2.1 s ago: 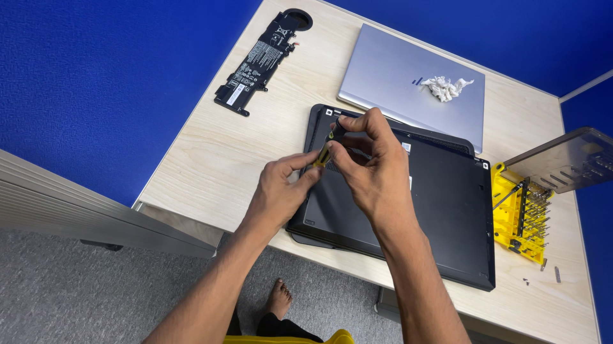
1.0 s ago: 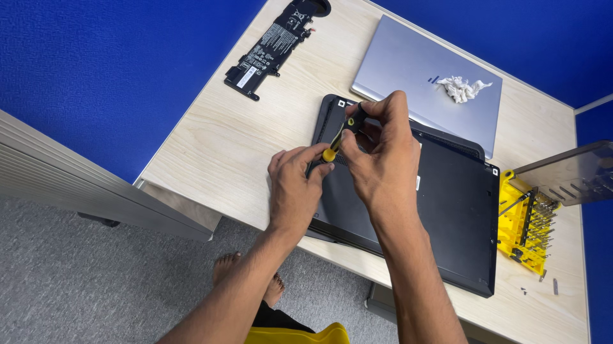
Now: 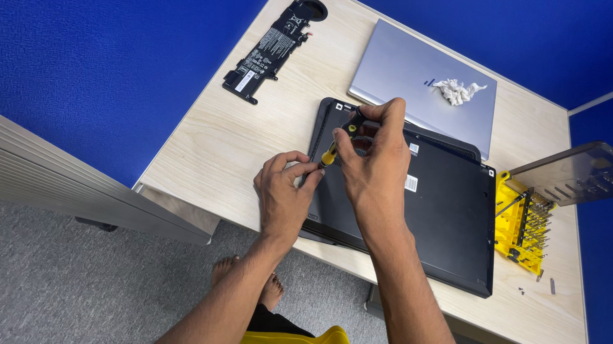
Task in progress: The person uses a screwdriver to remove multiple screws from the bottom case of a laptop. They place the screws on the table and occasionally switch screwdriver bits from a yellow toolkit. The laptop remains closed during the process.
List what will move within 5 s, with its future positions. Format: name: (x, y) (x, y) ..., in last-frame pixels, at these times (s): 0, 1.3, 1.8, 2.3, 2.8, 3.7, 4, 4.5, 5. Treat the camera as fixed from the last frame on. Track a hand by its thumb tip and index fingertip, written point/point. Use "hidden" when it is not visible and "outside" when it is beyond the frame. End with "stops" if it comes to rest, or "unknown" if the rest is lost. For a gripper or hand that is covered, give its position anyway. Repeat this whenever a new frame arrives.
yellow and black screwdriver: (340, 141) (527, 283) (566, 301) (574, 292) (573, 295) (542, 280) (529, 272) (535, 246) (561, 274)
silver screwdriver bit: hidden (478, 237) (500, 257) (487, 278) (494, 271) stops
left hand: (320, 176)/(317, 171) (487, 238)/(486, 235) (509, 261)/(507, 255) (496, 283)/(496, 279) (504, 268)/(501, 263) (519, 226)/(516, 222) (524, 220)/(523, 217) (522, 219)/(527, 216) (554, 230)/(553, 221)
right hand: (337, 128)/(364, 119) (554, 297)/(574, 332) (593, 311)/outside (596, 293)/outside (596, 295)/outside (549, 250)/(546, 244) (522, 244)/(521, 241) (523, 237)/(518, 236) (559, 230)/(549, 223)

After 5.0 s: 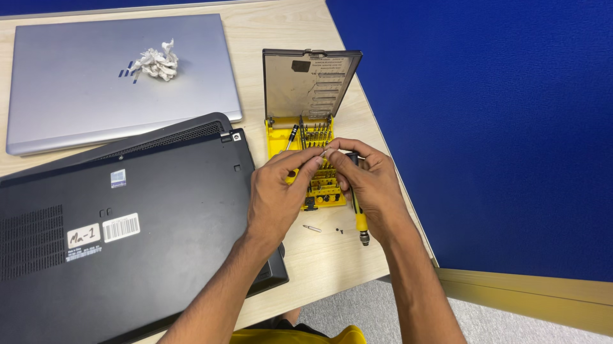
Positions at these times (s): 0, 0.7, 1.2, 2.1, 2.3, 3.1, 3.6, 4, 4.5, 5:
yellow and black screwdriver: (358, 201) (361, 201) (362, 202) (343, 171) (348, 171) (339, 170) (344, 174) (358, 174) (345, 174) (338, 175)
left hand: (317, 163)/(319, 149) (316, 161)/(316, 149) (314, 163)/(316, 152) (302, 158)/(306, 149) (302, 158)/(304, 149) (301, 159)/(304, 151) (301, 158)/(303, 149) (298, 157)/(301, 148) stops
right hand: (330, 155)/(327, 149) (339, 153)/(332, 151) (333, 158)/(329, 152) (324, 165)/(329, 165) (328, 167)/(334, 168) (319, 169)/(326, 167) (324, 170)/(331, 171) (339, 165)/(338, 161) (327, 170)/(330, 162) (321, 173)/(323, 170)

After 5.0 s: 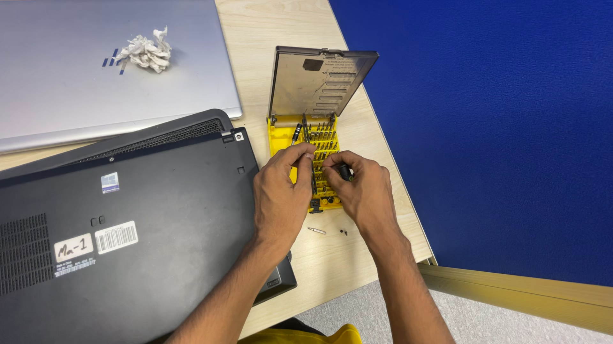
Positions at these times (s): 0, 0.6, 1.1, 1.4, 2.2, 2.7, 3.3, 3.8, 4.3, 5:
yellow and black screwdriver: (345, 173) (342, 179) (371, 206) (369, 198) (369, 185) (364, 180) stops
left hand: (307, 157)/(309, 149) (307, 157)/(307, 149) (316, 159)/(305, 136) (320, 157)/(316, 138) (320, 161)/(319, 142) (315, 154)/(313, 127) (322, 150)/(315, 124) (317, 149)/(316, 128) (314, 153)/(316, 132) (310, 148)/(313, 128)
right hand: (328, 172)/(329, 168) (326, 178)/(327, 172) (352, 156)/(352, 154) (353, 155)/(346, 140) (348, 148)/(338, 139) (344, 151)/(339, 129) (343, 141)/(334, 130) (345, 139)/(336, 131) (341, 135)/(335, 132) (341, 134)/(337, 130)

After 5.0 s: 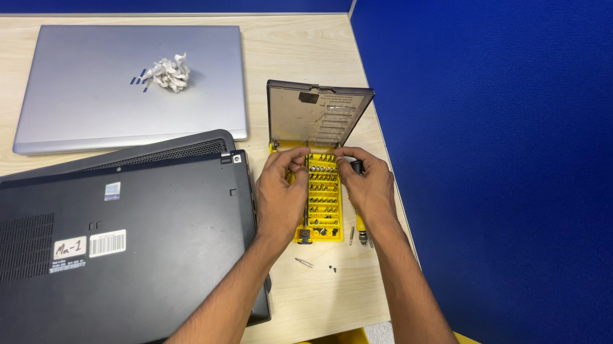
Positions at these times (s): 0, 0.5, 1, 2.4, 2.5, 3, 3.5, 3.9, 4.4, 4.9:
yellow and black screwdriver: (360, 206) (366, 212) (376, 266) (367, 256) (369, 259) (362, 266) (303, 291) outside (57, 281) (34, 259)
silver screwdriver bit: hidden hidden hidden hidden hidden hidden hidden (139, 293) outside outside
gray metal screwdriver bit: (351, 235) (351, 235) (351, 235) (346, 243) (346, 244) (346, 251) (361, 259) stops
left hand: (301, 172)/(307, 153) (297, 166)/(300, 149) (290, 162)/(298, 153) (283, 215)/(290, 199) (281, 226)/(289, 209) (292, 249)/(298, 230) (268, 280)/(271, 267) (125, 306)/(138, 291) outside outside
right hand: (339, 160)/(338, 156) (347, 162)/(344, 159) (355, 217)/(349, 211) (351, 254)/(355, 254) (352, 256)/(357, 255) (352, 267)/(354, 263) (280, 290)/(290, 267) (175, 294)/(187, 280) (82, 273)/(89, 267) (58, 246)/(65, 245)

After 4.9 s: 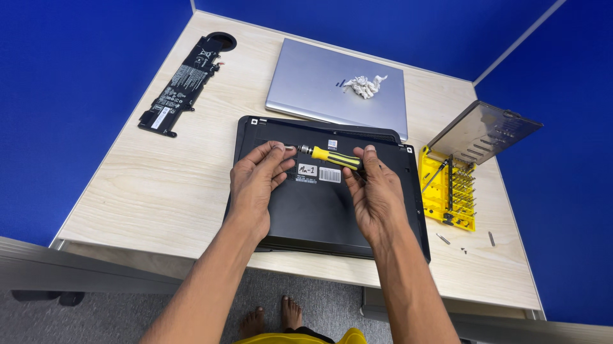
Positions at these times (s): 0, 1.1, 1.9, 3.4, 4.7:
yellow and black screwdriver: (333, 158) (296, 138) (252, 148) (258, 148) (244, 153)
silver screwdriver bit: (290, 148) (265, 171) (240, 185) hidden hidden
left hand: (284, 148)/(289, 150) (222, 179)/(222, 170) (219, 198)/(227, 183) (255, 180)/(247, 177) (247, 189)/(246, 178)
right hand: (372, 148)/(352, 154) (301, 134)/(299, 127) (252, 153)/(256, 136) (244, 155)/(251, 113) (234, 160)/(221, 124)

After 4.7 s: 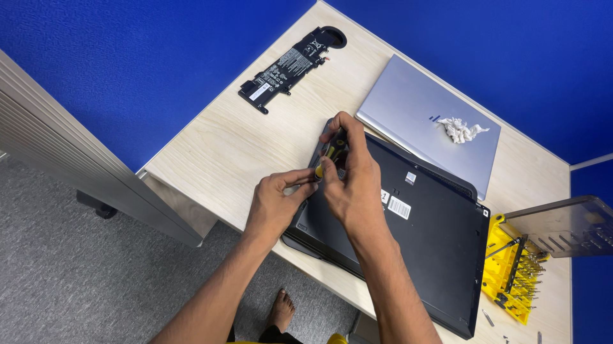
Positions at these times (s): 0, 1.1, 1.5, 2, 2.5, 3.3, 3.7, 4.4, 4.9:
yellow and black screwdriver: (329, 156) (336, 154) (335, 152) (339, 155) (335, 159) (331, 152) (331, 157) (344, 160) (351, 157)
silver screwdriver bit: hidden hidden hidden hidden hidden hidden (305, 183) (309, 177) (317, 180)
left hand: (313, 188)/(315, 177) (308, 186)/(312, 181) (282, 172)/(295, 163) (283, 170)/(296, 162) (309, 173)/(322, 157) (320, 173)/(320, 163) (285, 165)/(297, 158) (283, 166)/(298, 163) (288, 168)/(301, 165)
right hand: (323, 161)/(330, 123) (335, 159)/(342, 131) (330, 153)/(341, 128) (327, 147)/(349, 136) (333, 156)/(343, 141) (326, 146)/(334, 124) (322, 147)/(336, 136) (346, 152)/(359, 145) (352, 151)/(363, 142)

